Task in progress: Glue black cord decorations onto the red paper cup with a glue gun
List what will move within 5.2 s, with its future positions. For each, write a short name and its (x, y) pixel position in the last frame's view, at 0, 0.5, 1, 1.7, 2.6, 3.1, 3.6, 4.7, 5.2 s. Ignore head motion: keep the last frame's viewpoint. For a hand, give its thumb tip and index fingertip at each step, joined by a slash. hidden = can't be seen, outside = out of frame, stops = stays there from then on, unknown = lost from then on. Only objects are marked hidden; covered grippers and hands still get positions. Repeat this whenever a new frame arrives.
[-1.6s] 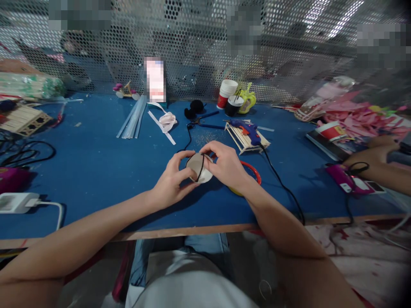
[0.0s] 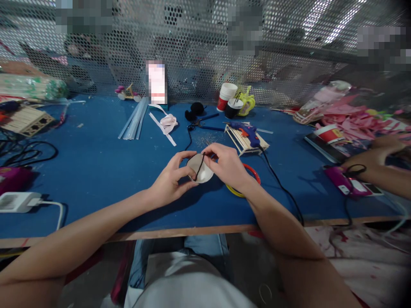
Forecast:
black cord-wrapped cup with handle: (201, 169) (199, 168) (200, 169) (191, 155) (250, 104) (249, 108) (248, 112) stops
red paper cup: (227, 94) (227, 94) (227, 94) (227, 94) (227, 94) (227, 94) (227, 94) (228, 88) (202, 128)
left hand: (198, 183)/(195, 181) (194, 181)/(193, 180) (191, 181)/(192, 180) (191, 167)/(187, 153) (190, 159)/(185, 165) (191, 160)/(186, 167) (191, 161)/(188, 166) (191, 161)/(189, 166) (180, 142)/(172, 121)
right hand: (205, 156)/(203, 157) (203, 163)/(198, 151) (215, 144)/(216, 152) (205, 166)/(201, 155) (256, 103)/(256, 104) unknown

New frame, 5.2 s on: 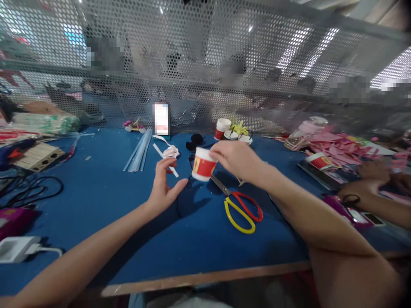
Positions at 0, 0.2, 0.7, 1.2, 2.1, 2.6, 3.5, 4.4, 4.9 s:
red paper cup: (204, 165) (198, 201) (199, 198) (207, 205) (207, 203) (191, 202) (195, 198) stops
blue hot glue gun: (246, 163) (246, 163) (246, 163) (246, 163) (246, 163) (243, 160) (251, 151) (259, 158) (267, 150)
left hand: (185, 180)/(177, 161) (200, 201)/(196, 193) (198, 206)/(193, 204) (187, 200)/(183, 191) (206, 226)/(209, 210) (190, 210)/(195, 186) (200, 208)/(195, 190) (201, 212)/(194, 188) (201, 212)/(193, 186)
right hand: (211, 153)/(210, 157) (200, 190)/(200, 193) (207, 188)/(208, 190) (228, 176)/(226, 188) (215, 182)/(211, 176) (248, 166)/(250, 162) (250, 163)/(251, 157) (252, 169)/(256, 169) (256, 162)/(261, 160)

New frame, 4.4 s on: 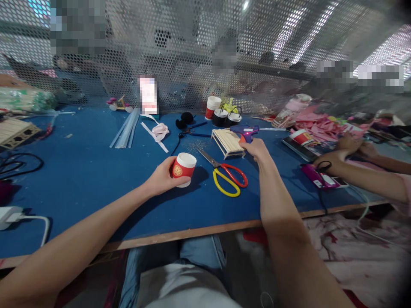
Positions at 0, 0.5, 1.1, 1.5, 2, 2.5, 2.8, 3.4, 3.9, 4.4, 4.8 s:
red paper cup: (184, 169) (183, 168) (185, 172) (185, 172) (185, 172) (185, 172) (185, 172) (179, 163) (174, 161) stops
blue hot glue gun: (247, 133) (254, 123) (244, 121) (238, 122) (239, 122) (240, 121) (239, 125) (215, 139) (207, 157) stops
black yarn ball: (186, 119) (186, 119) (186, 119) (187, 115) (166, 115) stops
left hand: (190, 179)/(183, 159) (190, 178)/(182, 158) (181, 135)/(184, 126) (188, 122)/(192, 116) (198, 134)/(198, 125) (192, 126)/(194, 123) (185, 129)/(186, 128) (184, 167)/(180, 157) (181, 164)/(174, 155) stops
right hand: (240, 144)/(244, 144) (243, 135)/(248, 133) (230, 136)/(232, 133) (226, 138)/(227, 139) (227, 138)/(227, 139) (228, 138)/(228, 139) (227, 140)/(229, 138) (207, 151)/(206, 151) (203, 170)/(201, 171) (207, 167)/(198, 165) (210, 167)/(201, 165)

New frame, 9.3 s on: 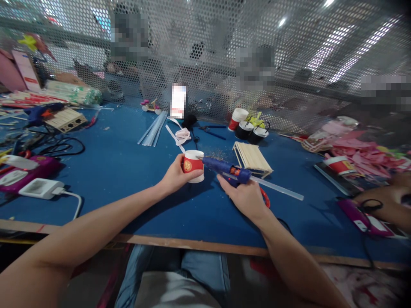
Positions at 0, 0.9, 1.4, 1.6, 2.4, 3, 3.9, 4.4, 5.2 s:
red paper cup: (193, 166) (193, 165) (193, 165) (193, 164) (205, 169) (209, 174) stops
blue hot glue gun: (228, 170) (231, 168) (231, 167) (231, 166) (266, 140) (255, 150) (257, 154) stops
black cord: (195, 141) (195, 141) (195, 141) (195, 141) (195, 141) (195, 141) (199, 163) (208, 144) (223, 157)
left hand: (202, 171)/(193, 158) (201, 170)/(193, 158) (201, 170)/(192, 158) (201, 170)/(193, 159) (210, 180)/(203, 160) (212, 186)/(209, 164) (190, 182)/(190, 184) (205, 133)/(206, 128) (207, 156)/(203, 158)
right hand: (230, 181)/(215, 176) (233, 179)/(219, 175) (229, 179)/(221, 173) (232, 178)/(221, 173) (260, 143)/(263, 153) (250, 151)/(259, 154) (241, 154)/(243, 160) (206, 142)/(203, 131) (227, 157)/(222, 159)

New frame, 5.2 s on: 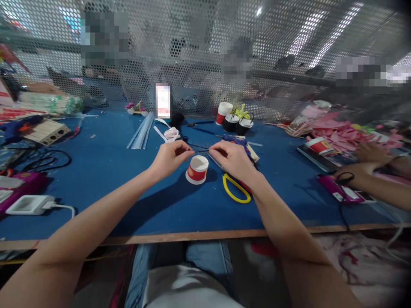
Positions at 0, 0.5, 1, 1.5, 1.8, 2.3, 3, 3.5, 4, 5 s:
red paper cup: (197, 169) (197, 169) (197, 169) (198, 169) (199, 169) (199, 170) (198, 169) (199, 170) (199, 170) (196, 180)
black cord: (201, 151) (199, 166) (202, 171) (206, 170) (207, 169) stops
left hand: (194, 152)/(191, 154) (193, 167)/(190, 170) (192, 172)/(188, 173) (195, 173)/(194, 174) (194, 173)/(192, 173) (194, 172)/(193, 173) (195, 171)/(193, 171) (195, 170)/(193, 171) (197, 168)/(194, 162) (193, 166)/(200, 158)
right hand: (212, 151)/(209, 153) (213, 167)/(212, 169) (213, 172)/(214, 176) (215, 171)/(219, 173) (215, 170)/(219, 172) (214, 169)/(218, 171) (213, 169)/(217, 169) (212, 167)/(217, 168) (211, 165)/(216, 166) (209, 168)/(212, 169)

